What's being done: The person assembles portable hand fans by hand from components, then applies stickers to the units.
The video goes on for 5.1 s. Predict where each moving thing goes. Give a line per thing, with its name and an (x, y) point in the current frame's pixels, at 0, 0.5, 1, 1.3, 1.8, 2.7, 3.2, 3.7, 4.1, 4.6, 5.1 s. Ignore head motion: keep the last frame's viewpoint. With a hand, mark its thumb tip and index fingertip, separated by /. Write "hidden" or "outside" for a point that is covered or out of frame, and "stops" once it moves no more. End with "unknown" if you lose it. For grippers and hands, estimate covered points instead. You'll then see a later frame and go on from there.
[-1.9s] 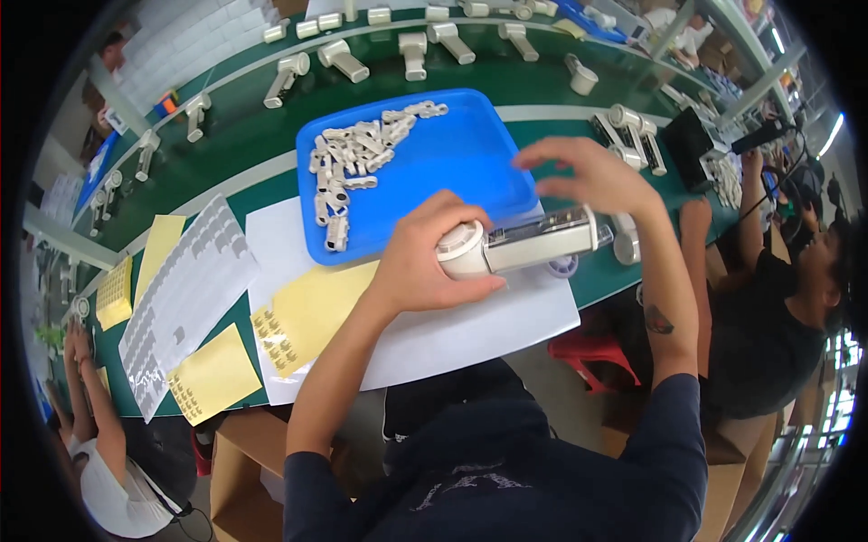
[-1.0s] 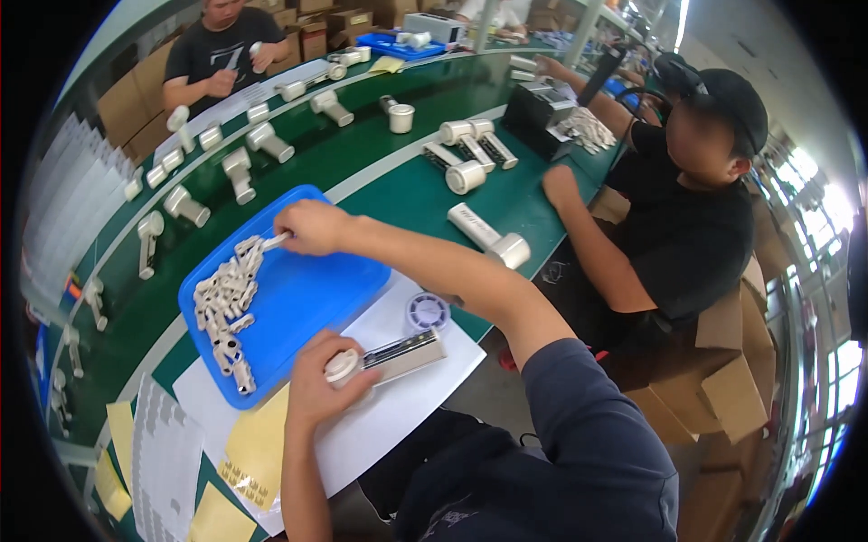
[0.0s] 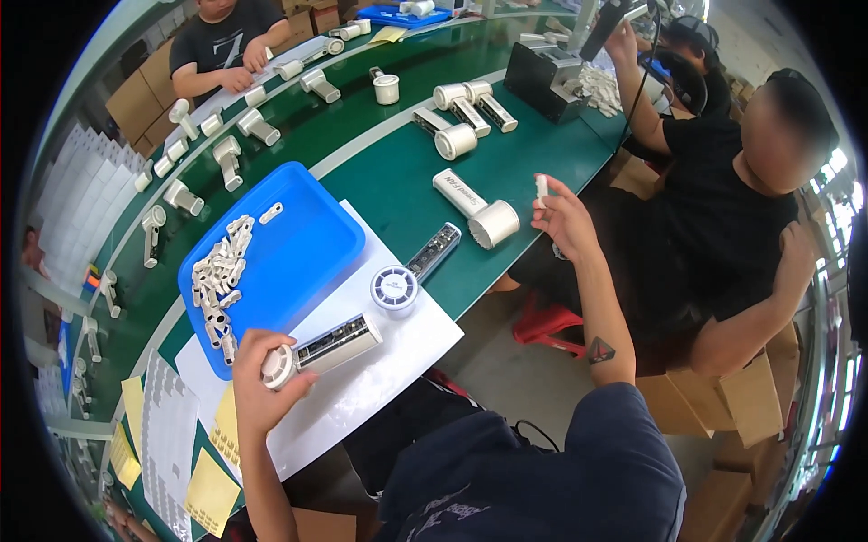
white handheld fan: (319, 352) (325, 359) (330, 361) (336, 354) (331, 358) (327, 361) (331, 358) (319, 354) (324, 353) (325, 393) (337, 390)
white button panel: (541, 190) (557, 206) (454, 263) (335, 330) (338, 347) (330, 351) (327, 357) (315, 355) (316, 354) (329, 394) (343, 395)
left hand: (311, 378)/(288, 345) (317, 382)/(297, 355) (328, 376)/(308, 350) (335, 373)/(314, 346) (332, 374)/(316, 348) (328, 374)/(318, 350) (323, 378)/(306, 364) (313, 372)/(299, 354) (315, 379)/(309, 348) (326, 402)/(321, 376) (342, 405)/(329, 380)
right hand: (545, 200)/(538, 176) (561, 200)/(555, 189) (458, 258)/(446, 225) (341, 339)/(331, 321) (352, 352)/(339, 340) (348, 352)/(341, 345) (535, 222)/(521, 208) (546, 236)/(532, 228) (552, 235)/(537, 221) (340, 403)/(315, 363) (361, 405)/(329, 367)

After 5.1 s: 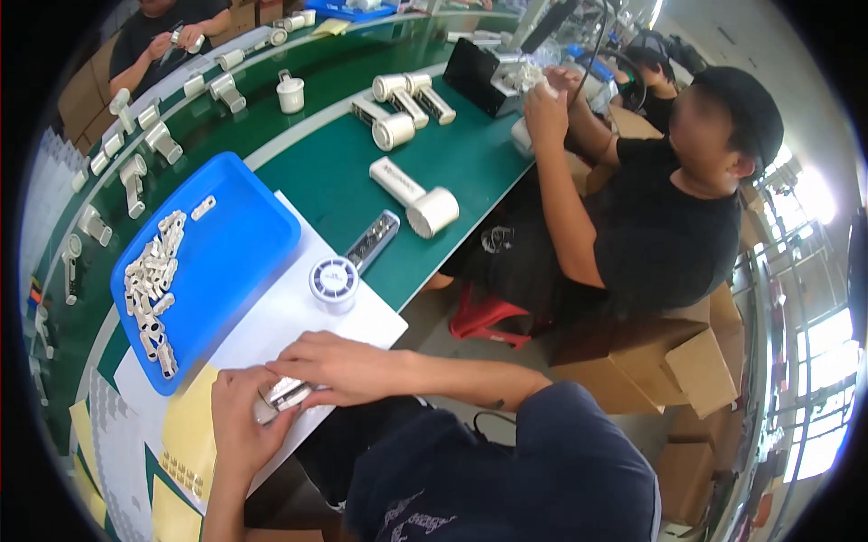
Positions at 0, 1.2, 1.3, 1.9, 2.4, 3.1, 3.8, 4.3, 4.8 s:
white handheld fan: (282, 394) (278, 394) (275, 392) (284, 226) (304, 194) (336, 71) (296, 68) (288, 79) (288, 79)
purple handheld fan: (353, 263) (353, 263) (353, 263) (353, 263) (353, 263) (353, 263) (353, 263) (353, 263) (300, 333)
white button panel: (289, 400) (303, 385) (300, 384) (296, 242) (303, 221) (329, 70) hidden hidden hidden
left hand: (289, 411)/(272, 384) (290, 389)/(274, 361) (289, 391)/(272, 364) (278, 271)/(257, 224) (279, 210)/(257, 179) (320, 352)/(308, 362) (355, 345)/(341, 352) (352, 309)/(316, 265) (304, 363)/(289, 328)
right hand: (309, 408)/(271, 370) (318, 381)/(283, 354) (318, 383)/(281, 354) (311, 311)/(302, 209) (335, 256)/(321, 162) (332, 84)/(339, 77) (306, 90)/(314, 79) (397, 185)/(405, 173) (260, 222)/(249, 209)

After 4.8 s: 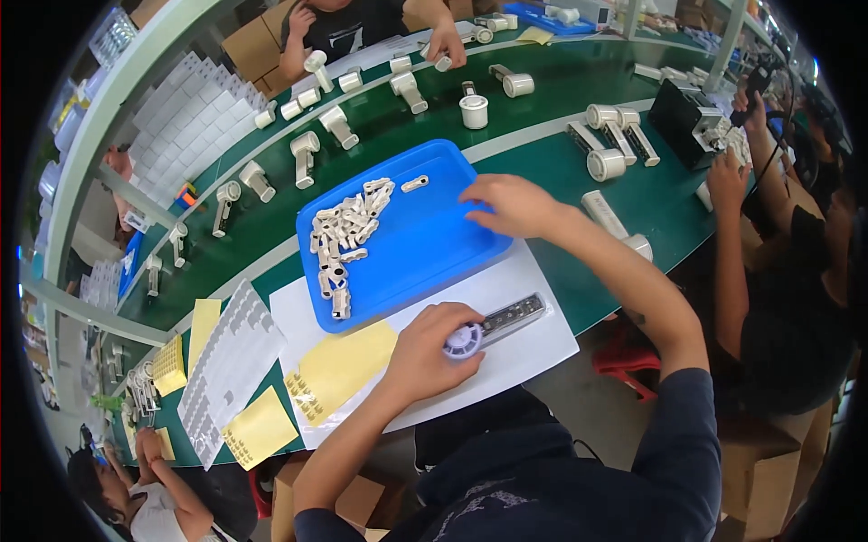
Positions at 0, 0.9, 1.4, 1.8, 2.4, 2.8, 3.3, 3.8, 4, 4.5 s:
white handheld fan: (614, 226) (614, 226) (601, 216) (546, 215) (578, 245) (573, 255) (579, 249) (589, 236) (587, 233) (596, 228)
white button panel: (415, 183) (664, 225) (661, 232) (588, 215) (608, 236) (604, 237) (609, 241) (596, 232) (593, 229) (600, 225)
left hand: (480, 353)/(480, 320) (617, 289)/(622, 242) (615, 227)/(596, 191) (515, 178)/(506, 183) (576, 218)/(533, 223) (569, 246)/(556, 216) (582, 254)/(566, 231) (571, 255)/(580, 224) (571, 248)/(579, 222) (578, 242)/(583, 221)
right hand: (474, 217)/(465, 201) (660, 232)/(664, 205) (655, 242)/(661, 227) (592, 222)/(587, 207) (613, 243)/(612, 228) (606, 248)/(607, 234) (614, 248)/(614, 232) (603, 239)/(600, 225) (600, 236)/(598, 223) (606, 232)/(603, 224)

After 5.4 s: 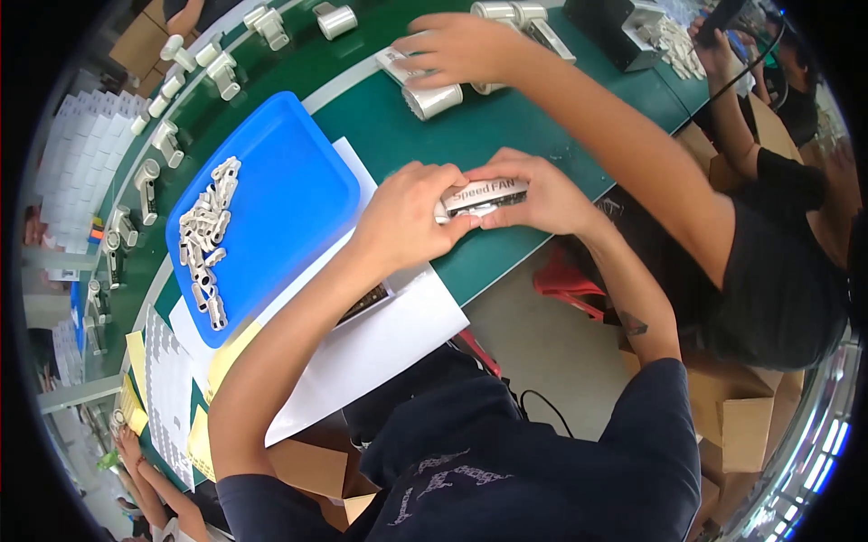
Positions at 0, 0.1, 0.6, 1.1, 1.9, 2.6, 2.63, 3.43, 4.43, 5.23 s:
white handheld fan: (475, 196) (482, 200) (492, 193) (481, 87) outside outside outside outside hidden hidden
purple handheld fan: (361, 305) (361, 305) (361, 305) (361, 305) (361, 305) (377, 380) (376, 384) (404, 313) (677, 522) outside
white button panel: (475, 211) (481, 217) (488, 207) (494, 99) hidden hidden hidden hidden hidden hidden
left hand: (470, 223)/(461, 186) (472, 226)/(464, 187) (476, 219)/(473, 182) (495, 143)/(454, 125) (327, 368)/(299, 321) (353, 426)/(318, 392) (351, 431)/(319, 399) (398, 335)/(389, 258) (690, 526)/(696, 516) outside
right hand: (487, 226)/(472, 181) (492, 226)/(476, 178) (499, 217)/(485, 174) (531, 168)/(530, 104) outside (436, 417)/(401, 363) (433, 423)/(398, 370) (455, 377)/(459, 358) outside/(674, 540) outside

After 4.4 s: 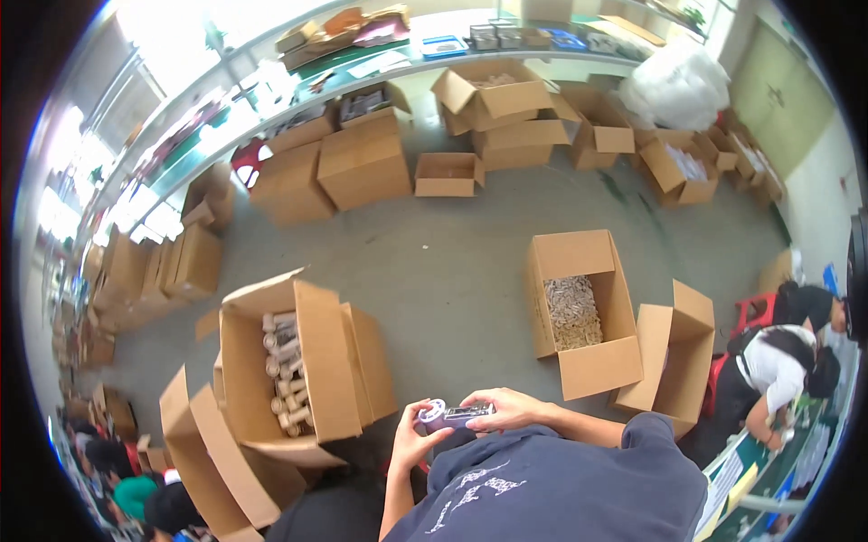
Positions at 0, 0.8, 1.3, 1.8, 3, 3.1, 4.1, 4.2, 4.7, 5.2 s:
purple handheld fan: (453, 416) (508, 147) (575, 102) (591, 91) (595, 152) (599, 147) (613, 166) stops
left hand: (451, 430)/(430, 406) (504, 178)/(501, 168) (571, 110)/(569, 122) (588, 92)/(591, 103) (599, 157)/(590, 153) (602, 152)/(594, 149) (616, 170)/(609, 168) stops
right hand: (470, 425)/(462, 408) (509, 153)/(509, 150) (583, 107)/(578, 108) (623, 112)/(622, 116) (591, 138)/(589, 140) (588, 128)/(585, 129) (607, 157)/(606, 160) stops

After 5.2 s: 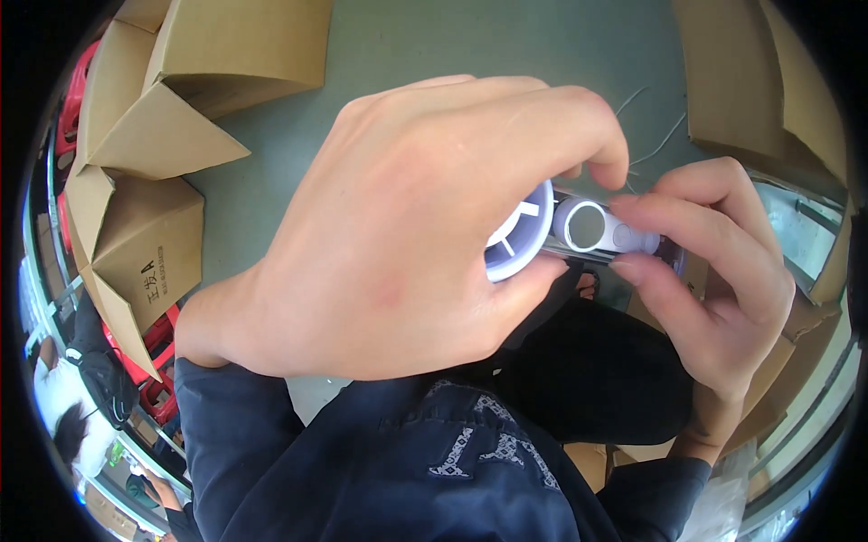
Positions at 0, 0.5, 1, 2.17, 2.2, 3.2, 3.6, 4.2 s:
purple handheld fan: (570, 230) (557, 227) (559, 228) (538, 284) (537, 285) (514, 293) (527, 293) (531, 291)
purple button panel: (606, 229) (601, 222) (598, 224) (545, 310) (546, 310) (535, 307) (540, 307) (542, 304)
left hand: (523, 237)/(588, 174) (516, 232)/(598, 184) (545, 242)/(606, 183) (493, 316)/(541, 262) (493, 316)/(540, 264) (482, 314)/(539, 246) (478, 316)/(556, 254) (481, 310)/(549, 250)
right hand: (632, 272)/(630, 215) (628, 265)/(623, 209) (625, 265)/(623, 218) (578, 344)/(556, 234) (578, 344)/(556, 234) (555, 325)/(551, 220) (582, 347)/(557, 228) (585, 348)/(554, 227)

